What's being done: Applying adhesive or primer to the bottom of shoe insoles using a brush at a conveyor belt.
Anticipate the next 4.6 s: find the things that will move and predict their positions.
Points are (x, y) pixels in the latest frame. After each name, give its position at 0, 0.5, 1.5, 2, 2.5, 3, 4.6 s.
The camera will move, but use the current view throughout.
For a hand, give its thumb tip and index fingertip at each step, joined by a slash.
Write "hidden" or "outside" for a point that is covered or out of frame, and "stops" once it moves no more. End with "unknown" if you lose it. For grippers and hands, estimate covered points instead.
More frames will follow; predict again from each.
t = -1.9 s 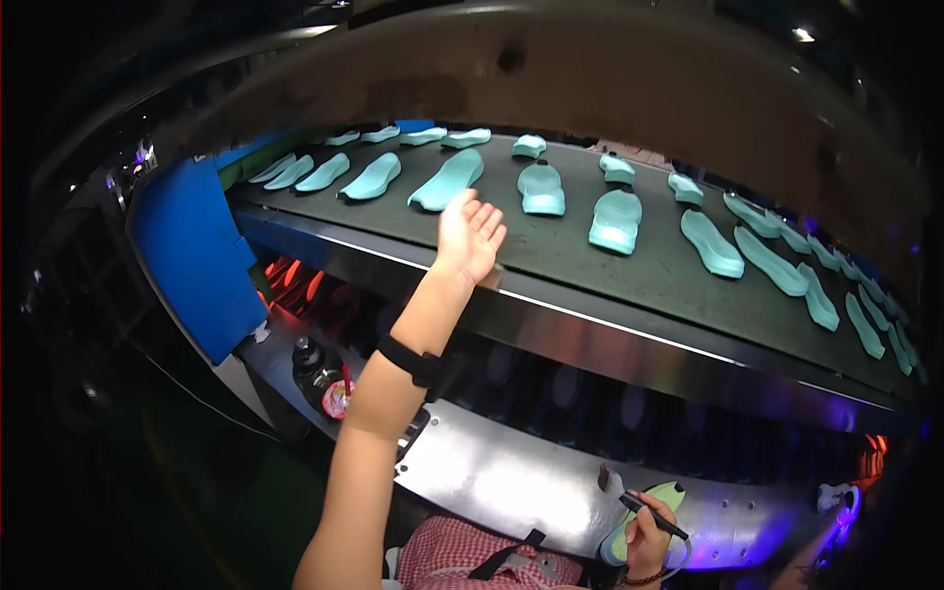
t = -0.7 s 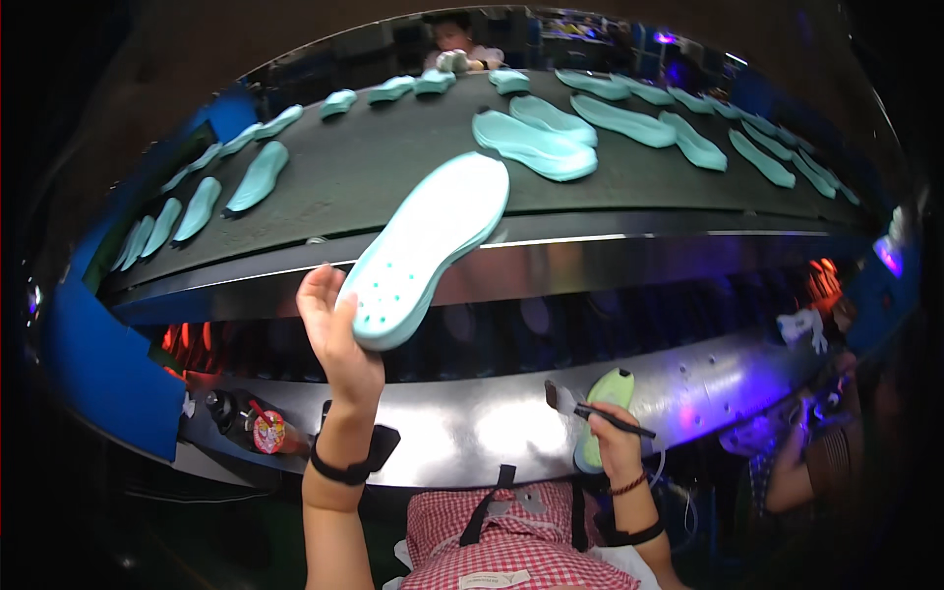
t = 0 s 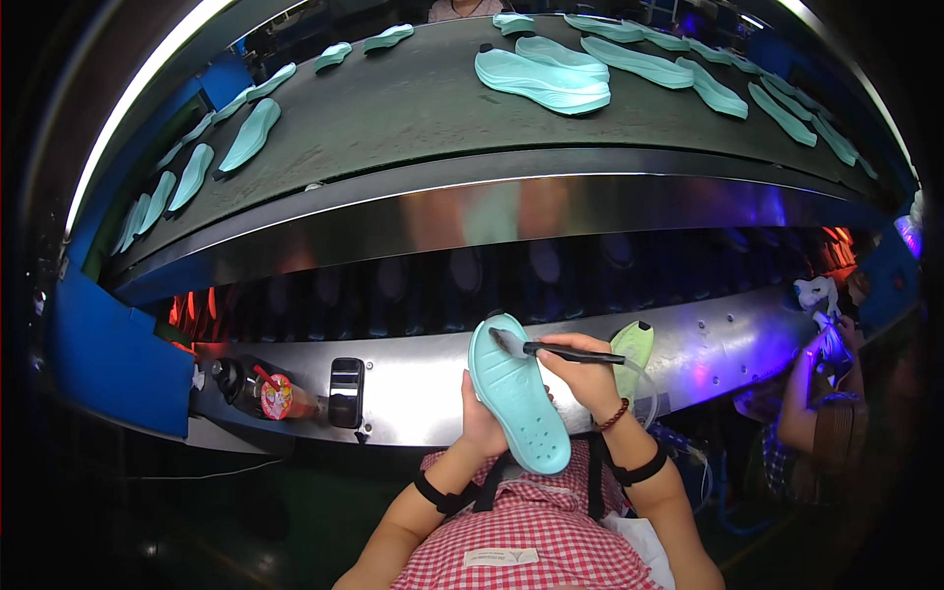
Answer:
black-handled glue brush: (558, 350) (556, 388) (549, 401) (559, 384) hidden hidden (606, 440)
turquoise shoe sole: (518, 394) (497, 392) (493, 376) (502, 378) hidden hidden (453, 363)
left hand: (467, 369)/(537, 366) (438, 367)/(498, 350) (431, 350)/(482, 326) (440, 359)/(493, 337) (540, 337)/(572, 328) (580, 342)/(604, 338) (366, 378)/(456, 314)
right hand: (543, 358)/(542, 344) (540, 402)/(535, 383) (529, 417)/(517, 403) (548, 390)/(540, 376) (516, 380)/(517, 365) (556, 382)/(559, 368) (590, 458)/(577, 444)

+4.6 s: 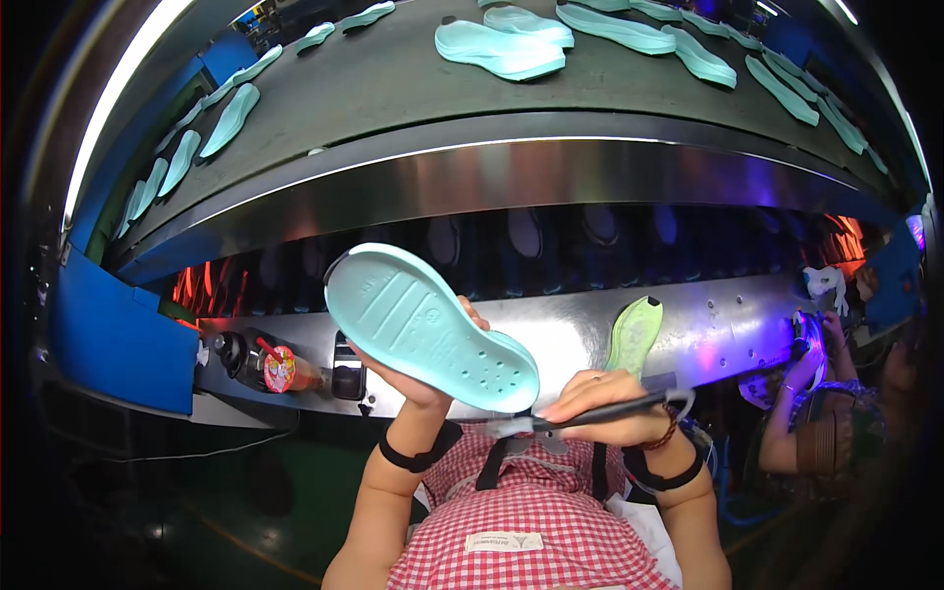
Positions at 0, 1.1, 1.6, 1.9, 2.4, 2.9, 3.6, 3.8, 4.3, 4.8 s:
black-handled glue brush: (583, 416) (576, 432) (590, 394) (591, 423) (546, 448) (551, 407) (550, 389) (552, 396) (548, 402) (576, 424)
turquoise shoe sole: (428, 330) (553, 373) (514, 367) (467, 359) (460, 352) (453, 345) (491, 302) (482, 293) (497, 287) (549, 373)
left hand: (346, 345)/(433, 282) (503, 371)/(543, 366) (452, 362)/(493, 357) (407, 336)/(463, 317) (392, 335)/(465, 313) (383, 338)/(458, 300) (416, 349)/(484, 313) (416, 346)/(482, 311) (418, 337)/(477, 311) (502, 365)/(539, 359)
right hand: (567, 433)/(552, 418) (577, 440)/(555, 433) (594, 407)/(578, 393) (577, 434)/(569, 418) (538, 438)/(528, 428) (540, 419)/(530, 402) (550, 396)/(539, 379) (542, 407)/(533, 389) (537, 420)/(525, 399) (573, 437)/(550, 427)

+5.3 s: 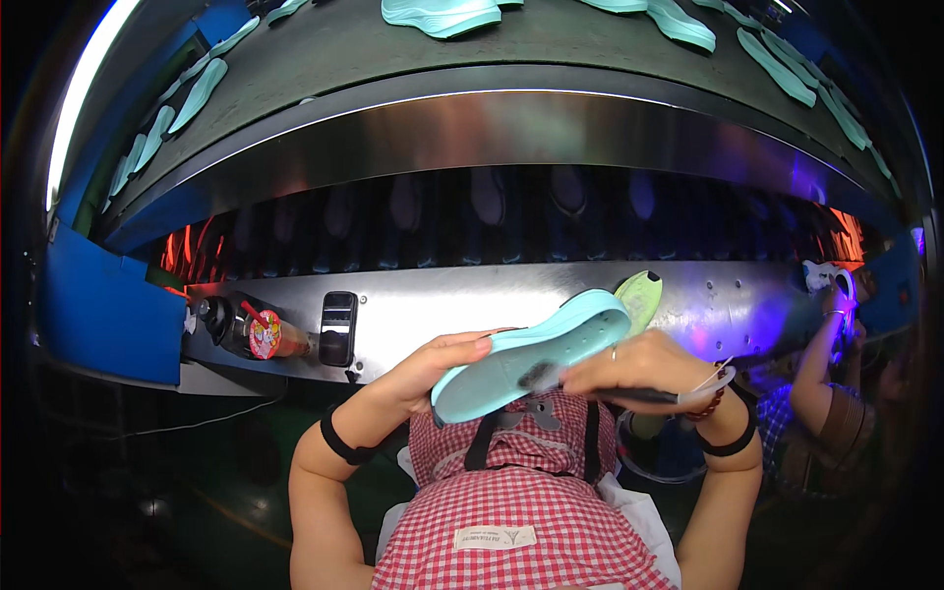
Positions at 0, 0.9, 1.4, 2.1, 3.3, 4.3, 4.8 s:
black-handled glue brush: (602, 388) (552, 311) (552, 317) hidden (602, 322) (569, 305) (546, 385)
turquoise shoe sole: (531, 358) (518, 307) (494, 288) (496, 280) (245, 77) stops
turquoise shoe sole: (441, 13) (441, 13) (441, 13) (441, 13) (441, 13) (512, 332) (483, 317)
left hand: (494, 346)/(519, 338) (486, 320)/(503, 300) (453, 304)/(489, 295) (490, 286)/(513, 264) (447, 53)/(411, 19) (450, 304)/(522, 295) (426, 297)/(484, 281)
right hand: (600, 408)/(579, 401) (526, 319)/(528, 318) (555, 319)/(547, 306) (562, 262)/(552, 250) (609, 325)/(601, 308) (559, 312)/(556, 293) (542, 379)/(534, 365)

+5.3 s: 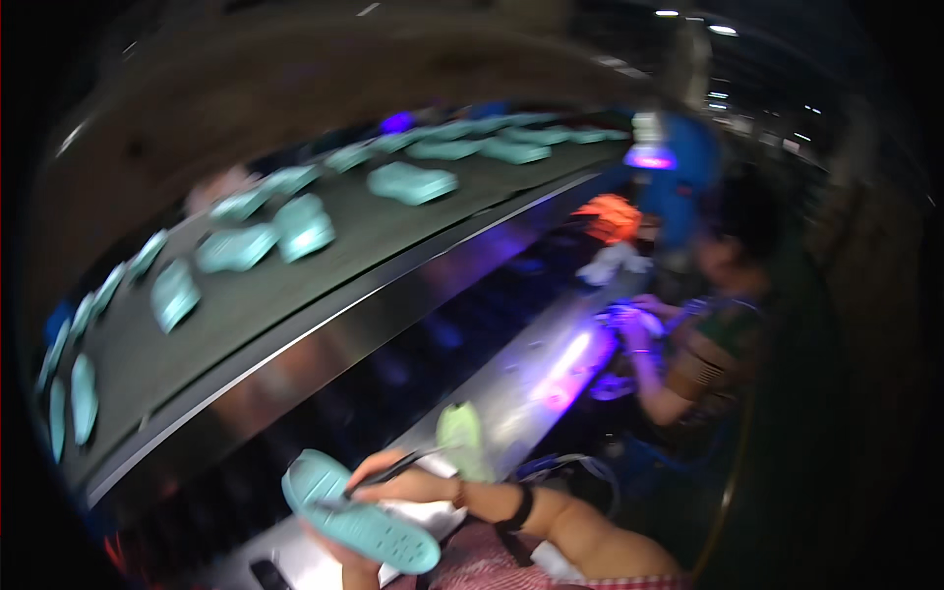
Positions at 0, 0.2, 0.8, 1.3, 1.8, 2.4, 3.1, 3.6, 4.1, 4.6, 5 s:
black-handled glue brush: (376, 478) (386, 489) (388, 492) (408, 519) (418, 534) (393, 514) (446, 529) (441, 518) (398, 500) (381, 528) (423, 545)
turquoise shoe sole: (358, 513) (313, 478) (336, 509) (329, 511) (288, 531) (313, 473) (386, 513) (357, 517) (370, 526) (339, 532) (306, 531)
left hand: (351, 524)/(335, 498) (328, 494)/(354, 471) (312, 505)/(345, 478) (281, 531)/(317, 482) (252, 570)/(263, 500) (292, 539)/(326, 498) (352, 527)/(380, 515) (305, 549)/(336, 525) (309, 532)/(350, 493) (281, 540)/(315, 495) (254, 548)/(283, 494)
right hand: (362, 513)/(353, 504) (373, 535)/(362, 526) (372, 523)/(359, 516) (403, 528)/(384, 519) (418, 541)/(401, 535) (399, 518)/(383, 511) (448, 533)/(426, 539) (445, 528)/(423, 525) (397, 517)/(382, 506) (386, 541)/(367, 533) (420, 553)/(398, 549)

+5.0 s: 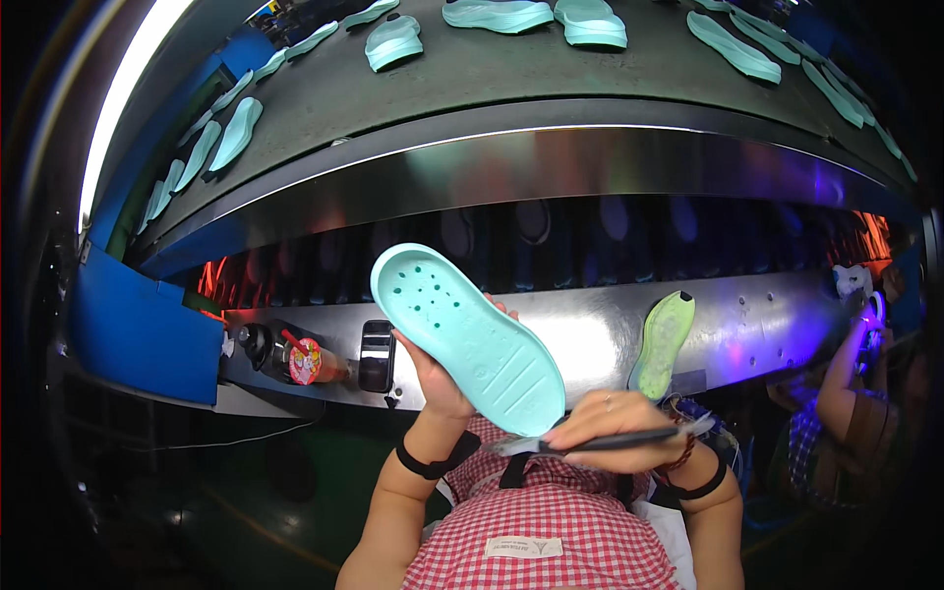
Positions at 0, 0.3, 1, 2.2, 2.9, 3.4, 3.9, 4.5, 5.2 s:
black-handled glue brush: (587, 441) (600, 416) (592, 401) (619, 425) (599, 351) (570, 346) (637, 344) (623, 317) (659, 328)
turquoise shoe sole: (468, 339) (458, 326) (500, 275) (557, 371) (548, 322) (536, 325) (328, 122) (275, 95) (275, 95)
turquoise shoe sole: (392, 41) (392, 41) (392, 41) (392, 41) (392, 41) (392, 41) (378, 53) (370, 61) (601, 36)
left hand: (390, 330)/(472, 287) (383, 321)/(468, 278) (436, 330)/(505, 296) (522, 363)/(544, 357) (501, 336)/(539, 328) (517, 332)/(540, 323) (281, 171)/(338, 131) (386, 71)/(366, 47) (607, 68)/(581, 62)
right hand: (575, 444)/(562, 429) (584, 436)/(571, 417) (567, 418)/(554, 398) (626, 416)/(596, 416) (590, 359)/(581, 340) (560, 347)/(563, 314) (670, 332)/(631, 331) (644, 306)/(618, 309) (652, 338)/(651, 318)

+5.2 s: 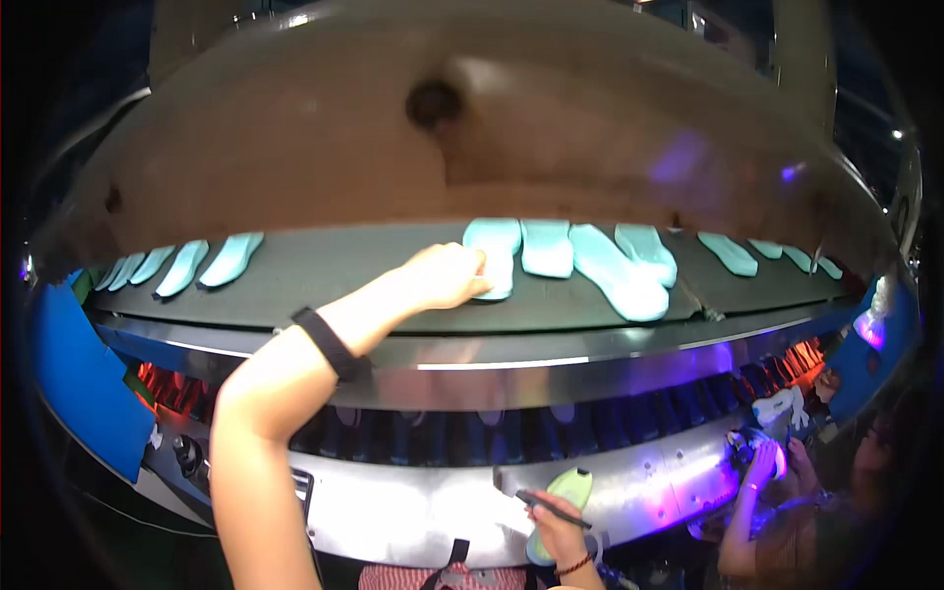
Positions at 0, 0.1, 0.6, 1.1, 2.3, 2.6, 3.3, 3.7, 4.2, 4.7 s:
black-handled glue brush: (543, 503) (556, 504) (566, 501) (484, 486) (480, 541) (479, 559) (477, 561) (498, 587) (512, 580) (498, 562)
turquoise shoe sole: (491, 255) (477, 274) (383, 492) (455, 527) (403, 499) (364, 499) (413, 467) (480, 515) (457, 541) (417, 515)
left hand: (492, 288)/(473, 280) (465, 310)/(444, 300) (335, 492)/(409, 499) (406, 501)/(471, 503) (338, 494)/(417, 478) (302, 508)/(382, 477) (365, 511)/(430, 491) (420, 522)/(457, 523) (409, 534)/(439, 537) (363, 486)/(412, 477)
right hand: (536, 512)/(535, 495) (548, 512)/(551, 496) (563, 505)/(563, 492) (471, 489)/(470, 477) (471, 551)/(463, 537) (475, 574)/(464, 562) (472, 572)/(462, 555) outside/(475, 587) (511, 588)/(491, 583) (494, 572)/(484, 557)

